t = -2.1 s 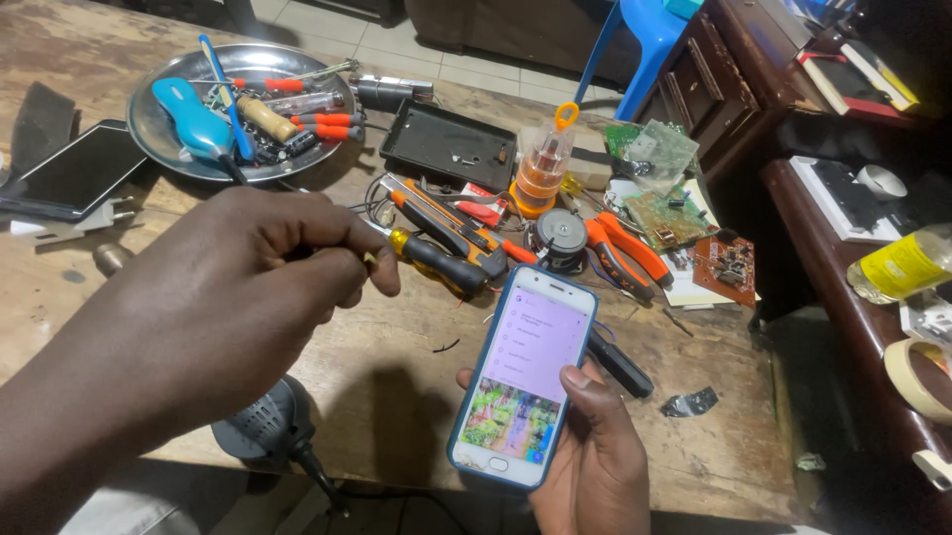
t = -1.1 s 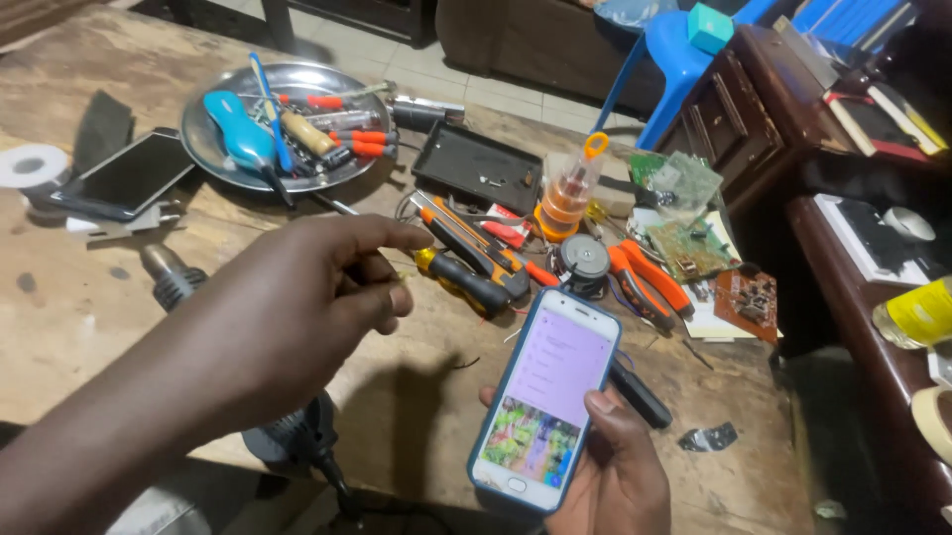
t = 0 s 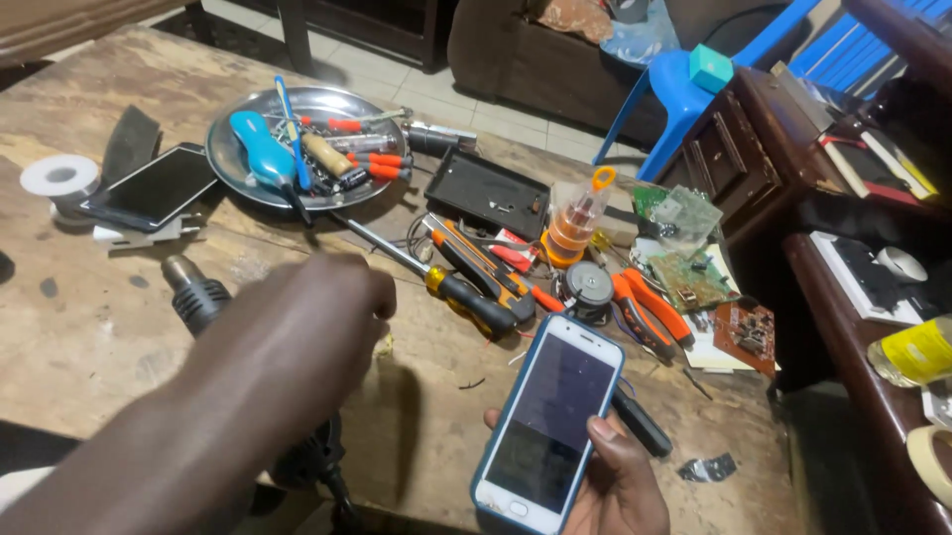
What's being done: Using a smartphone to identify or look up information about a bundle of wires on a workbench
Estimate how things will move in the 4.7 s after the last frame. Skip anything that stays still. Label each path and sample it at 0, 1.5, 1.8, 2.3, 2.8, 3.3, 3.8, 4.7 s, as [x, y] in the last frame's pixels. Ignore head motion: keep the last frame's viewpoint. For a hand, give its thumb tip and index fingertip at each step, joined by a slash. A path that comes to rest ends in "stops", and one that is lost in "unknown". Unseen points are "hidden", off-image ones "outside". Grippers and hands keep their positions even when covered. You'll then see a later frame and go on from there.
small yellow wire bundle: [385, 345] [425, 305] [416, 286] [405, 286] [405, 264] [421, 273] [474, 387] [361, 300]
left hand: [342, 358]/[352, 359] [424, 303]/[435, 287] [436, 306]/[429, 275] [428, 309]/[412, 295] [425, 273]/[416, 272] [417, 286]/[434, 261] [463, 405]/[458, 438] [398, 378]/[421, 375]

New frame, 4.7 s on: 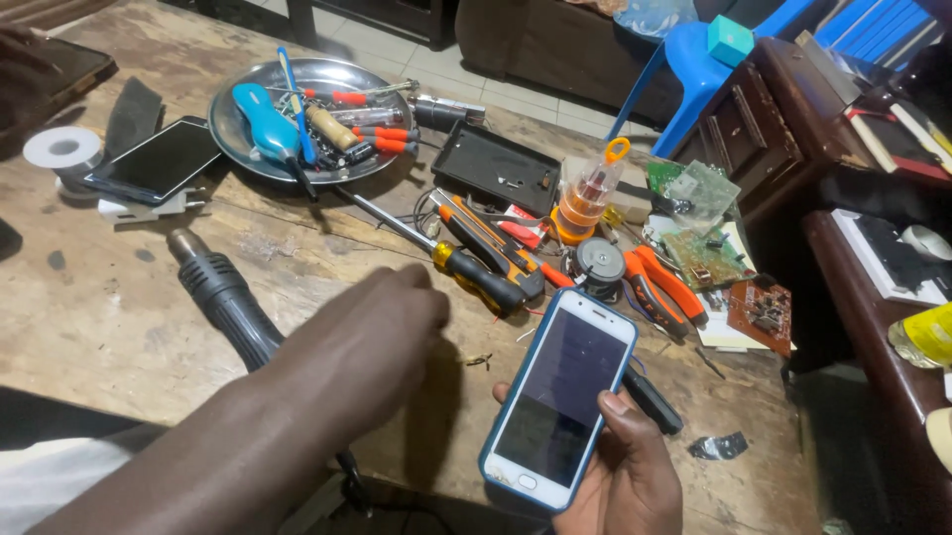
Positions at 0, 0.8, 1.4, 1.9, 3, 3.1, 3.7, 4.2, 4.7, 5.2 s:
left hand: [400, 351]/[424, 348] [351, 322]/[359, 314] [365, 427]/[365, 407] [447, 472]/[446, 461] [489, 497]/[481, 480] [491, 497]/[491, 468] [500, 494]/[499, 475] [508, 501]/[497, 483] [510, 509]/[499, 485] [509, 510]/[497, 482]
right hand: [607, 402]/[578, 345] [604, 402]/[579, 344] [561, 413]/[562, 358] [578, 410]/[561, 354] [598, 395]/[568, 363] [596, 401]/[571, 359] [561, 416]/[563, 367] [545, 442]/[562, 365] [566, 430]/[567, 361] [567, 430]/[568, 362]

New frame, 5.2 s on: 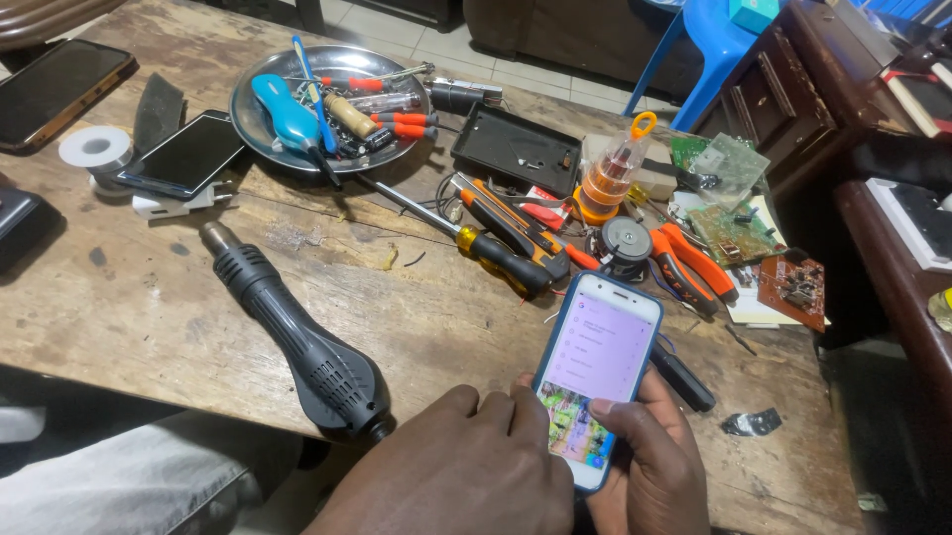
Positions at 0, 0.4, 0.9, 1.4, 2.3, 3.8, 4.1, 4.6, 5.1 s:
left hand: [544, 482]/[530, 457] [537, 487]/[523, 459] [537, 487]/[522, 465] [539, 485]/[523, 463] [547, 480]/[527, 462] [356, 263]/[373, 222] [337, 234]/[364, 216] [353, 272]/[357, 281] [371, 282]/[390, 248]
right hand: [599, 405]/[597, 339] [601, 401]/[601, 338] [601, 402]/[597, 337] [605, 397]/[599, 336] [605, 396]/[600, 335] [607, 388]/[596, 336] [609, 385]/[597, 330] [608, 396]/[592, 340] [609, 397]/[594, 340]

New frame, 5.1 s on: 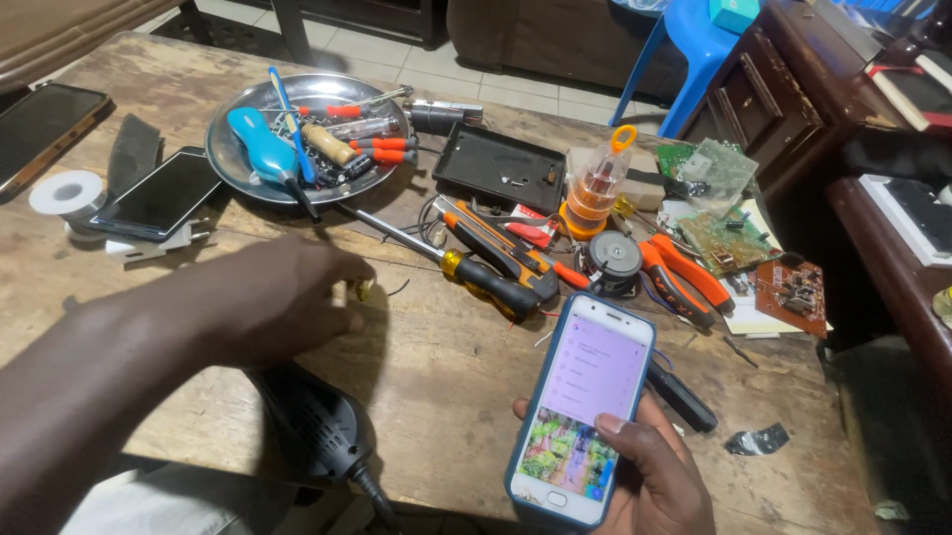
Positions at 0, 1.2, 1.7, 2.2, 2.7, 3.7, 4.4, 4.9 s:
left hand: [352, 317]/[372, 279] [357, 291]/[387, 281] [327, 286]/[314, 286] [345, 284]/[341, 303] [370, 274]/[348, 287] [347, 264]/[352, 290] [348, 279]/[383, 269] [389, 295]/[449, 286]

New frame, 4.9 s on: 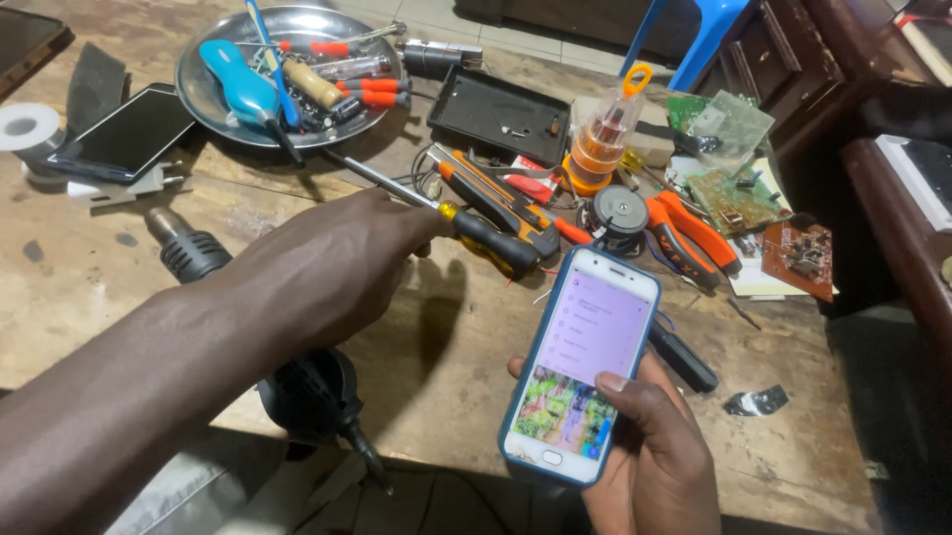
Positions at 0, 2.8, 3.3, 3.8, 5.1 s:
left hand: [381, 247]/[445, 240] [10, 161]/[7, 122] outside/[3, 89] outside/[4, 81] [38, 178]/[26, 118]

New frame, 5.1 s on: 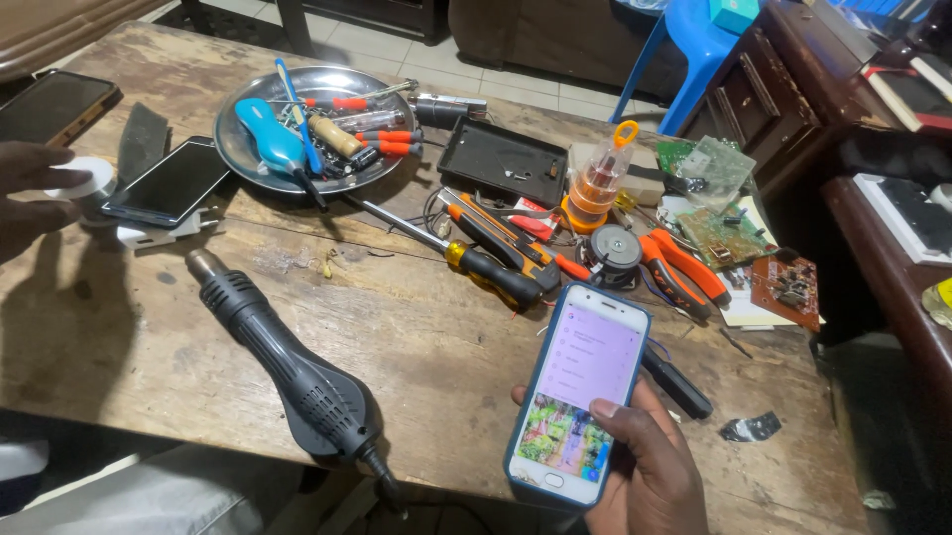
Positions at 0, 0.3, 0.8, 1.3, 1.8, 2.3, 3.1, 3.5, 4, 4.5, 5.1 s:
left hand: [75, 214]/[68, 160] [69, 194]/[63, 142] [91, 192]/[79, 158] [89, 192]/[72, 152] [106, 194]/[95, 155] [97, 113]/[72, 6] [295, 398]/[341, 268] [261, 406]/[332, 259] [281, 394]/[329, 280] [293, 401]/[345, 295] [299, 399]/[346, 311]
right hand: [598, 411]/[583, 345] [599, 411]/[584, 347] [597, 410]/[581, 349] [599, 410]/[584, 346] [587, 411]/[581, 357] [588, 406]/[585, 348] [580, 401]/[574, 342] stops

